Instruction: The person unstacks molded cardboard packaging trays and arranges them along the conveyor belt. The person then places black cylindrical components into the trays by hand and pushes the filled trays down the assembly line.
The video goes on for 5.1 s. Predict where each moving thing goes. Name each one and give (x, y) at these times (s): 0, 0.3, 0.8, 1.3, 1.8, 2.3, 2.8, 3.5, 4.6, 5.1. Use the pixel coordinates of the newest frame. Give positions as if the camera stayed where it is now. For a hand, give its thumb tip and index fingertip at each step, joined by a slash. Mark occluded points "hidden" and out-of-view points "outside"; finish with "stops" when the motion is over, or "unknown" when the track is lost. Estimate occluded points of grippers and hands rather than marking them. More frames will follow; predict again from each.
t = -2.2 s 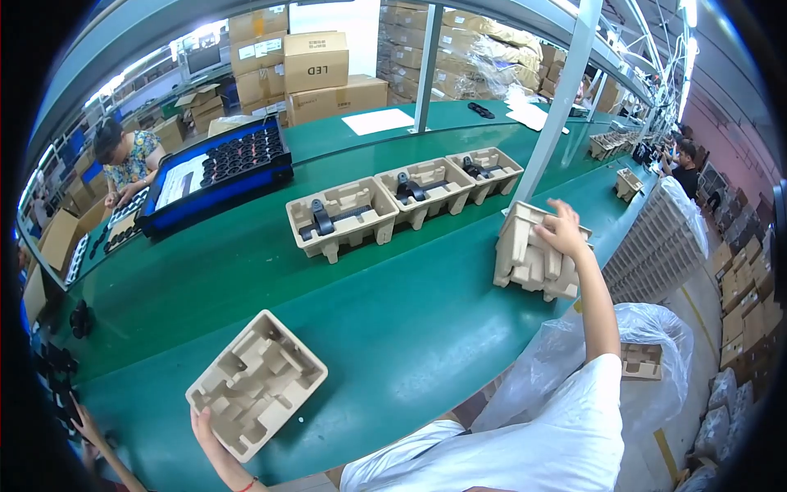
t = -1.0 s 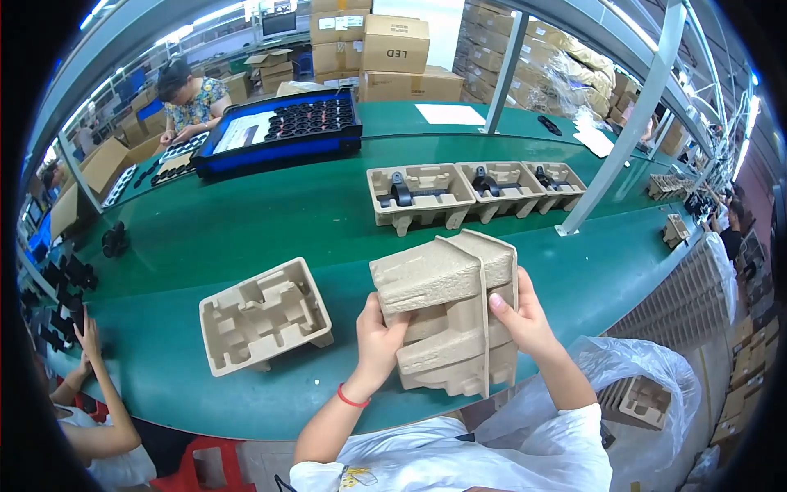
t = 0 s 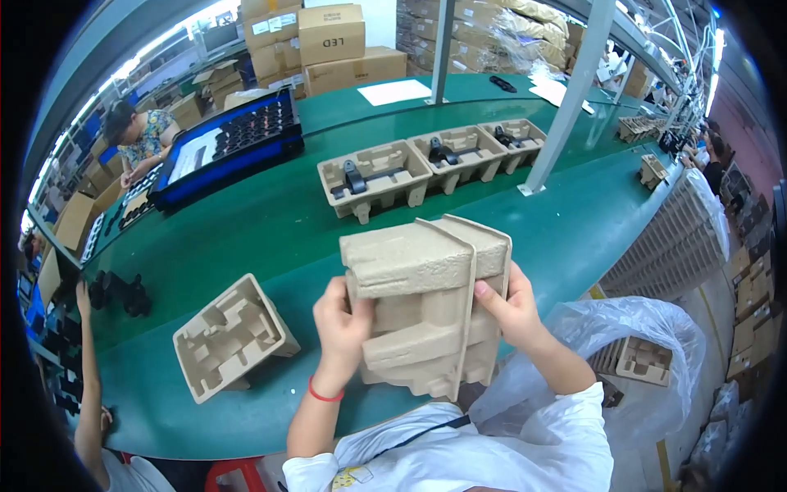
molded cardboard tray: (408, 307) (411, 309) (406, 307) (397, 317) (399, 334) (413, 316) (405, 312) (297, 295) stops
molded cardboard tray: (487, 299) (487, 299) (467, 298) (453, 296) (507, 235) (515, 246) (504, 243) (495, 229) (440, 246) (427, 245)
left hand: (367, 290)/(364, 291) (367, 287)/(371, 286) (385, 316)/(357, 305) (436, 340)/(394, 326) (424, 346)/(388, 330) (342, 335)/(341, 323) (406, 390)/(425, 381) (285, 329)/(270, 323) (138, 269)/(121, 249) (152, 298)/(139, 295)
right hand: (478, 282)/(475, 255) (484, 289)/(476, 251) (456, 274)/(448, 254) (437, 278)/(431, 273) (527, 199)/(515, 202) (509, 227)/(507, 224) (497, 300)/(502, 272) (438, 220)/(455, 222) (421, 251)/(430, 249) (393, 242)/(398, 245)

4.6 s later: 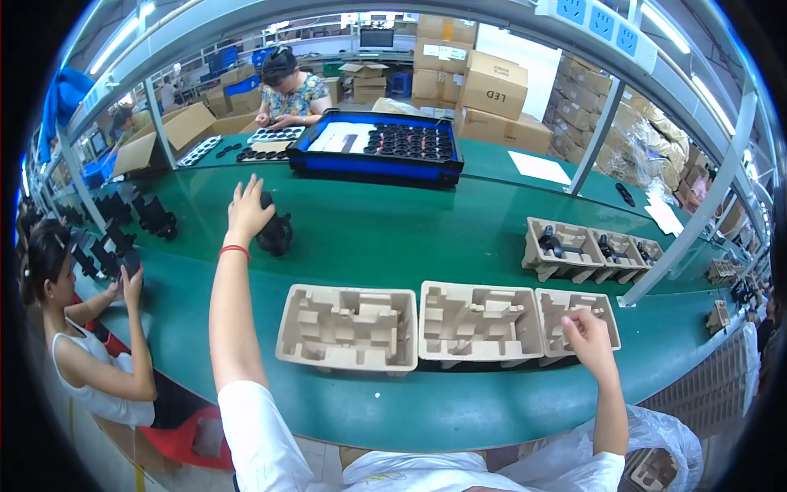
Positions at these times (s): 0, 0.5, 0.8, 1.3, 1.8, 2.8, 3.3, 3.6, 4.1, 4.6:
black cylindrical component: (273, 229) (272, 243) (240, 259) (349, 338) (290, 321) (303, 324) (302, 325) (304, 324) (307, 323) (311, 322)
left hand: (269, 209)/(259, 180) (272, 243)/(257, 233) (199, 273)/(214, 271) (376, 397)/(382, 374) unknown
right hand: (566, 322)/(569, 323) (560, 307)/(559, 311) (541, 315)/(540, 318) (366, 342)/(362, 317) (323, 345)/(323, 299) (312, 349)/(308, 310) (313, 349)/(309, 312) (313, 348)/(309, 311) (313, 346)/(309, 311) (314, 341)/(316, 299)

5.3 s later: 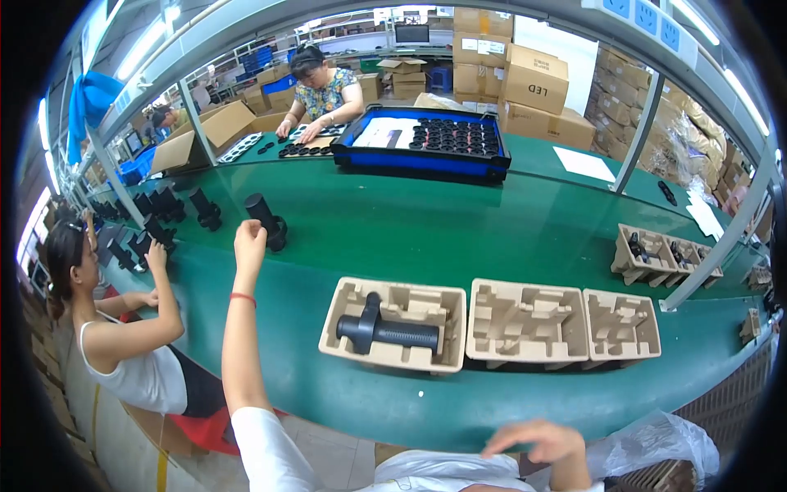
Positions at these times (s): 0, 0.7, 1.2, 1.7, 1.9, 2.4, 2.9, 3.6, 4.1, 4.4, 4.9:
molded cardboard tray: (393, 323) (393, 323) (393, 323) (393, 323) (393, 323) (393, 323) (393, 323) (398, 319) (400, 310) (407, 283) (448, 218)
molded cardboard tray: (526, 322) (526, 322) (526, 322) (526, 322) (526, 322) (526, 322) (526, 322) (528, 325) (532, 307) (531, 259) (566, 198)
black cylindrical component: (386, 330) (386, 330) (386, 330) (386, 330) (386, 330) (386, 330) (386, 330) (388, 328) (394, 320) (401, 291) (447, 227)
black cylindrical component: (266, 223) (269, 237) (321, 321) (579, 359) (556, 308) (519, 331) (502, 334) (523, 338) (539, 315) (529, 265) (568, 206)
left hand: (261, 228)/(256, 222) (271, 242)/(254, 224) (330, 365)/(298, 383) (479, 420)/(487, 422) (447, 386)/(449, 366) (439, 378)/(437, 355) unknown
right hand: (533, 457)/(490, 448) (565, 431)/(509, 431) (495, 455)/(467, 437) (564, 385)/(570, 352) (552, 336)/(577, 304) (529, 338)/(531, 303) (494, 337)/(509, 295) (455, 332)/(483, 329) (458, 309)/(474, 312) (463, 270)/(472, 272) (508, 201)/(510, 199)

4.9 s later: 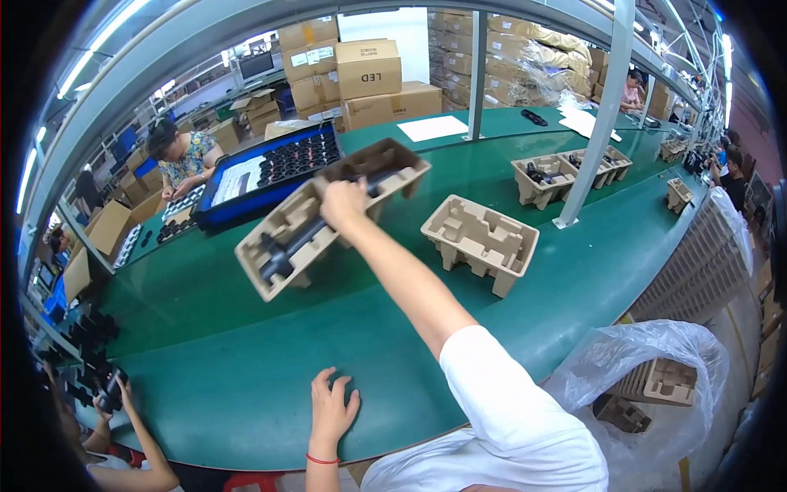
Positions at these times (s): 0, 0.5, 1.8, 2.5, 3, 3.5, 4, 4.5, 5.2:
molded cardboard tray: (288, 242) (407, 202) (238, 281) stops
molded cardboard tray: (375, 176) (494, 184) (381, 231) stops
molded cardboard tray: (480, 239) (480, 239) (342, 382) (334, 372) (339, 371) stops
black cylindrical component: (290, 251) (406, 204) (230, 274) stops
black cylindrical component: (376, 183) (489, 183) (351, 233) stops
left hand: (355, 394)/(348, 380) (356, 390)/(349, 378) (303, 347)/(332, 335) (301, 355)/(340, 343) (305, 354)/(342, 344) unknown
right hand: (330, 203)/(334, 200) (449, 182)/(455, 181) (394, 422)/(365, 402) (389, 418)/(367, 391) stops

